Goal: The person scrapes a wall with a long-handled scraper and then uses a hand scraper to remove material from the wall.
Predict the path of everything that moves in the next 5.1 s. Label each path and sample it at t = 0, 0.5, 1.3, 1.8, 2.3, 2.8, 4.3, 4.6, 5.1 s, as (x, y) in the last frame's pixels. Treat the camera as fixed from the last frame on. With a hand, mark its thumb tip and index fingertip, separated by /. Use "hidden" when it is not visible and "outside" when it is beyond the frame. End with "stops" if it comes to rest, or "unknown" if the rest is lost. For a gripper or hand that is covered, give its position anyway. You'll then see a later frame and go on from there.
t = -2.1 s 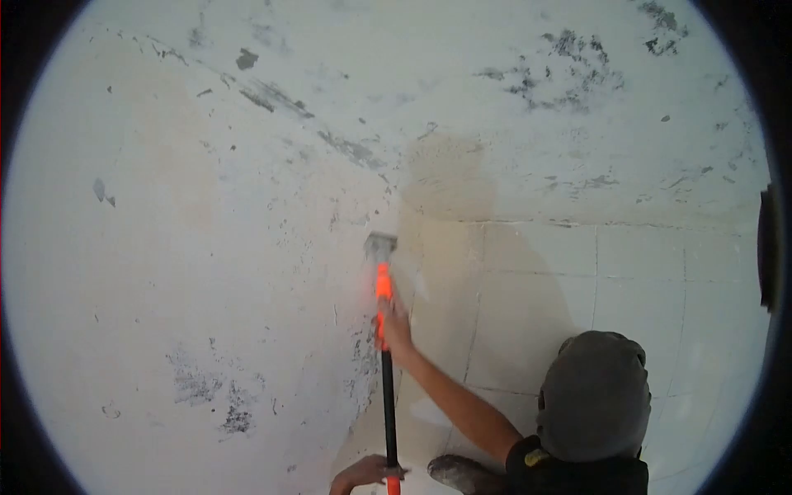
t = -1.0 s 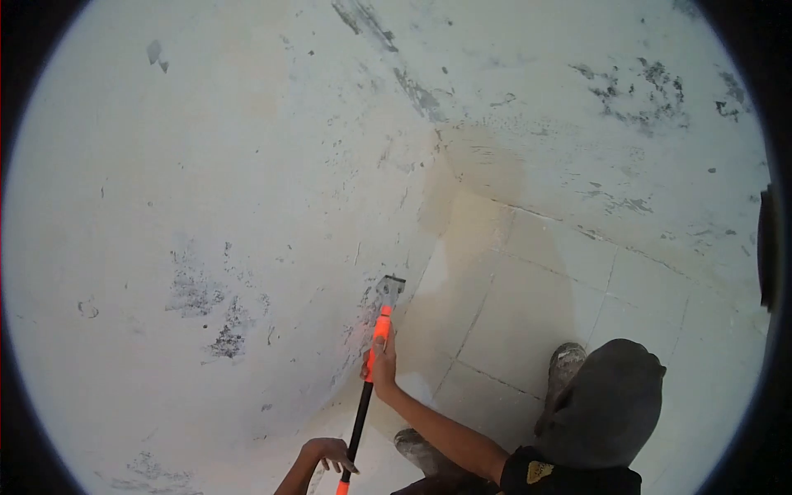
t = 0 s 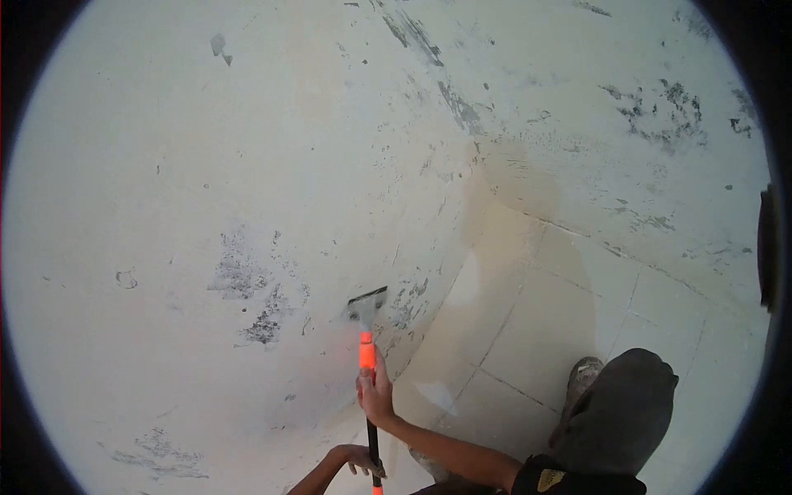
orange and black long-handled scraper: (371, 418) (381, 413) (392, 403) (394, 395) (395, 390) (389, 395) (390, 393) (391, 344) (372, 385)
left hand: (383, 478)/(384, 478) (391, 463)/(384, 458) (404, 453)/(392, 446) (405, 446)/(392, 444) (404, 444)/(393, 442) (401, 448)/(384, 445) (401, 445)/(386, 443) (410, 419)/(404, 422) (415, 432)/(399, 433)
right hand: (363, 369)/(373, 346) (372, 362)/(383, 339) (385, 356)/(397, 334) (389, 342)/(400, 321) (390, 334)/(401, 315) (384, 343)/(392, 325) (384, 335)/(396, 313) (379, 284)/(389, 258) (339, 325)/(351, 286)

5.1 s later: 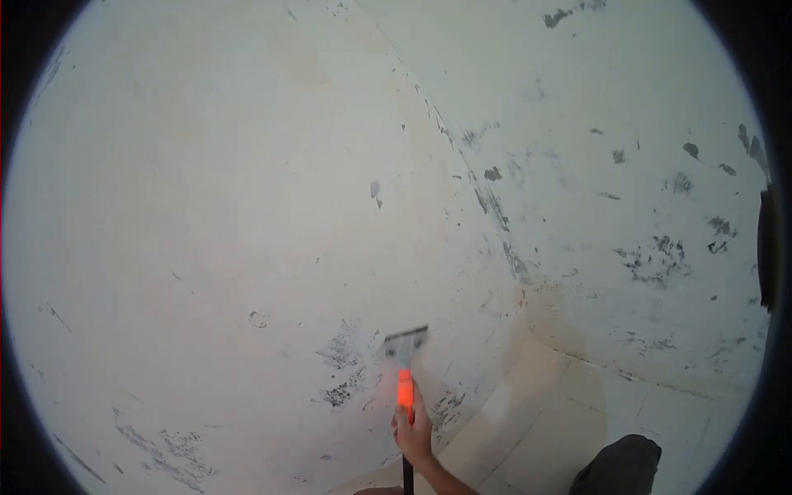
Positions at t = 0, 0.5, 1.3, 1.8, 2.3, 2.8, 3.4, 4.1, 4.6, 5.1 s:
orange and black long-handled scraper: (407, 458) (428, 424) (458, 350) (467, 346) (469, 348) (463, 342) (455, 357) (446, 323) (446, 278) (445, 293)
left hand: outside (461, 489)/(454, 492) (468, 459)/(467, 464) (481, 467)/(480, 472) (486, 477)/(479, 476) (478, 472)/(476, 470) (485, 470)/(480, 474) (471, 446)/(470, 460) (475, 416)/(477, 425) (485, 423)/(485, 431)
right hand: (399, 405)/(414, 381) (411, 363)/(424, 335) (452, 279)/(453, 277) (457, 273)/(458, 270) (455, 279)/(455, 276) (452, 271)/(454, 269) (439, 283)/(443, 277) (428, 245)/(433, 244) (424, 199)/(429, 196) (416, 212)/(424, 212)

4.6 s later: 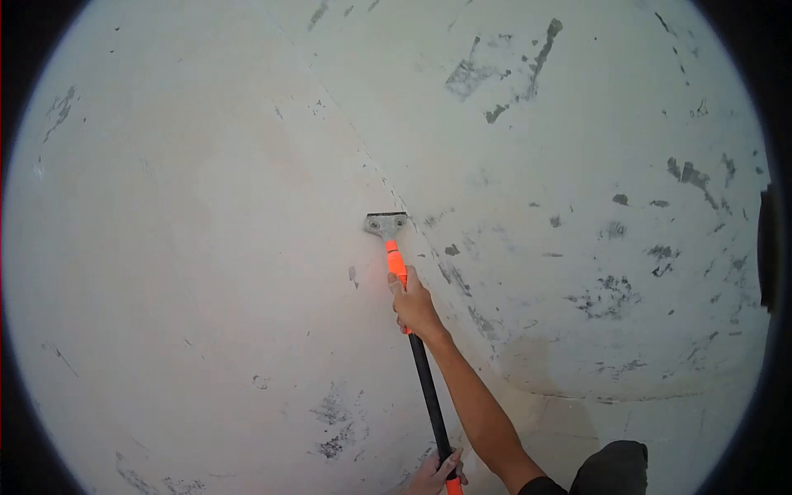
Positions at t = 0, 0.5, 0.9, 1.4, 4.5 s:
orange and black long-handled scraper: (416, 342) (416, 354) (412, 357) (408, 358) (459, 459)
left hand: (454, 452)/(458, 460) (465, 457)/(467, 465) (462, 462)/(464, 469) (455, 462)/(457, 465) (404, 415)/(409, 385)
right hand: (393, 279)/(398, 275) (387, 291)/(394, 290) (383, 293)/(389, 290) (379, 289)/(387, 287) (491, 419)/(463, 414)

